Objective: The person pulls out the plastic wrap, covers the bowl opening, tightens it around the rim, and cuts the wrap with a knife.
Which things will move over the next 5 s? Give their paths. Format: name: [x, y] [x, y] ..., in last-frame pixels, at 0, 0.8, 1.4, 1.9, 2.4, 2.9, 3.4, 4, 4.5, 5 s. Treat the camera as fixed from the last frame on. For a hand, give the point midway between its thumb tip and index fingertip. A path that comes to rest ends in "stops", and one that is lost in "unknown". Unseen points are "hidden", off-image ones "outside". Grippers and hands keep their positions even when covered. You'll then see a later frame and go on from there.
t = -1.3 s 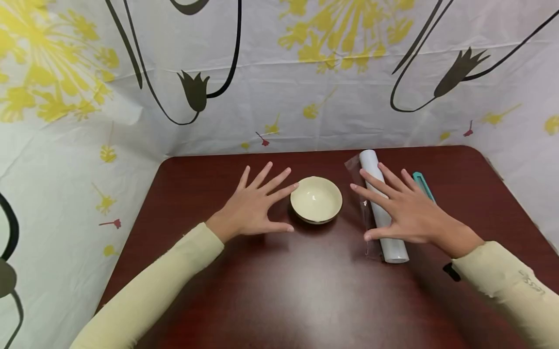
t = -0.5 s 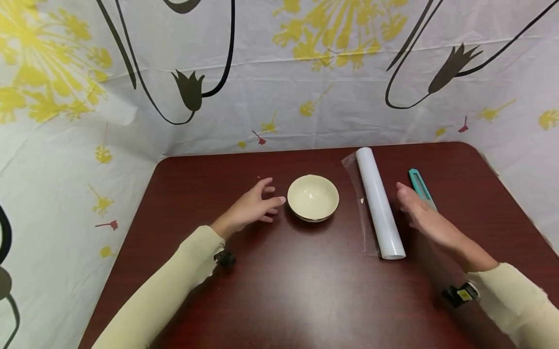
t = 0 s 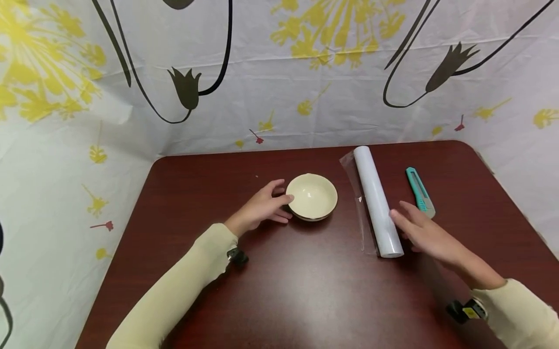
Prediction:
cream bowl with dark rim: [312, 197] [312, 197] [311, 197] [312, 201] [315, 208] [319, 216] [322, 222] stops
roll of plastic wrap: [376, 201] [376, 200] [377, 200] [376, 201] [372, 202] [364, 201] [358, 195] [355, 191] [351, 187] [344, 184]
left hand: [294, 188] [298, 191] [298, 192] [299, 196] [301, 201] [305, 208] [308, 213] stops
right hand: [402, 207] [391, 232] [392, 231] [393, 232] [391, 233] [388, 232] [387, 222] [386, 215] [387, 207] [386, 199]

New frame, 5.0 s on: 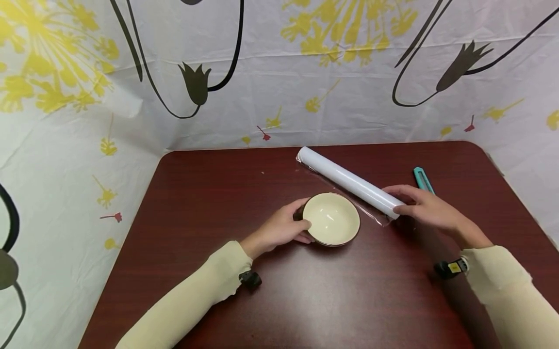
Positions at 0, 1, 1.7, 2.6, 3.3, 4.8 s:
roll of plastic wrap: [351, 182] [339, 179] [334, 176] [327, 176] stops
left hand: [318, 211] [319, 210] [320, 207] [319, 204] [278, 182] [287, 178]
right hand: [393, 198] [388, 183] [383, 172] [374, 168] [375, 169] [377, 186]

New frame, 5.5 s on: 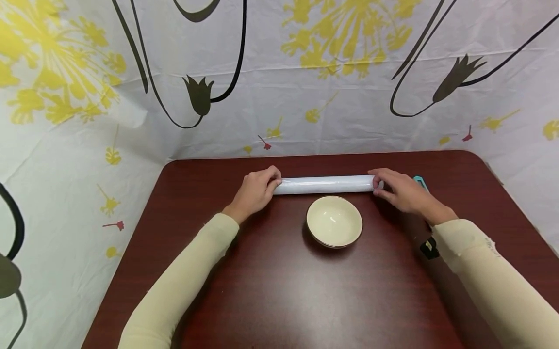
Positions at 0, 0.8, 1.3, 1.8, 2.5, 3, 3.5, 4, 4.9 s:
left hand: [286, 180] [285, 173] [283, 167] [282, 161] [281, 147] [280, 139] [279, 127] [279, 122] [276, 152]
right hand: [380, 190] [383, 175] [388, 168] [391, 158] [396, 143] [398, 132] [402, 119] [408, 113] [429, 146]

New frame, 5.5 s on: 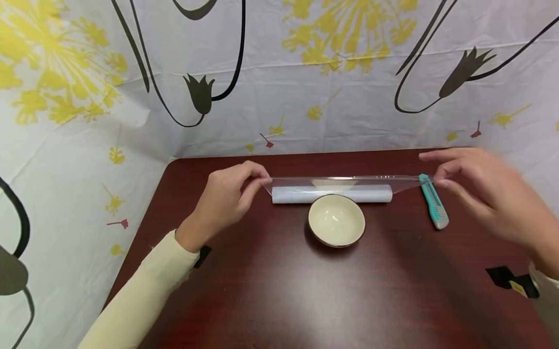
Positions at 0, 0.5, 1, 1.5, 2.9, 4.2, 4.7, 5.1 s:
left hand: [274, 181] [271, 211] [272, 237] [271, 253] [280, 256] [291, 221] [300, 215] [287, 207]
right hand: [442, 183] [449, 220] [444, 249] [438, 266] [408, 264] [383, 224] [373, 219] [393, 212]

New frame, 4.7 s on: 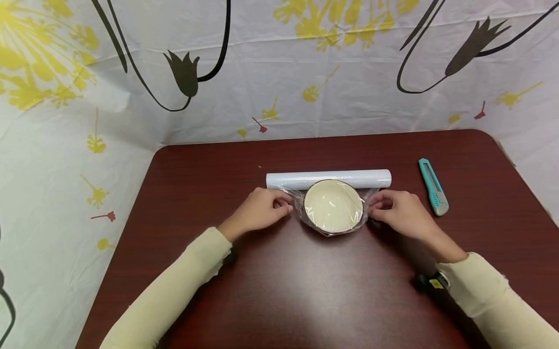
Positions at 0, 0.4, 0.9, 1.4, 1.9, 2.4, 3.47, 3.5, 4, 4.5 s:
left hand: [296, 205] [282, 198] [307, 207] [322, 209] [321, 213] [313, 208] [306, 191] [306, 191] [300, 198] [317, 213]
right hand: [373, 209] [394, 201] [372, 209] [352, 215] [353, 217] [365, 208] [372, 191] [372, 191] [375, 207] [361, 222]

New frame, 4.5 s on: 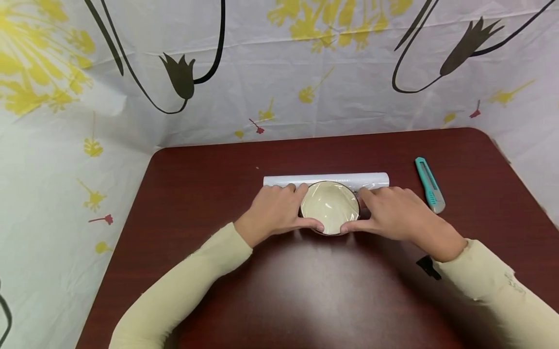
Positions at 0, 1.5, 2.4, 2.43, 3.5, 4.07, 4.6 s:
right hand: [357, 221] [358, 221] [372, 210] [373, 208] [378, 174] [379, 173] [380, 179]

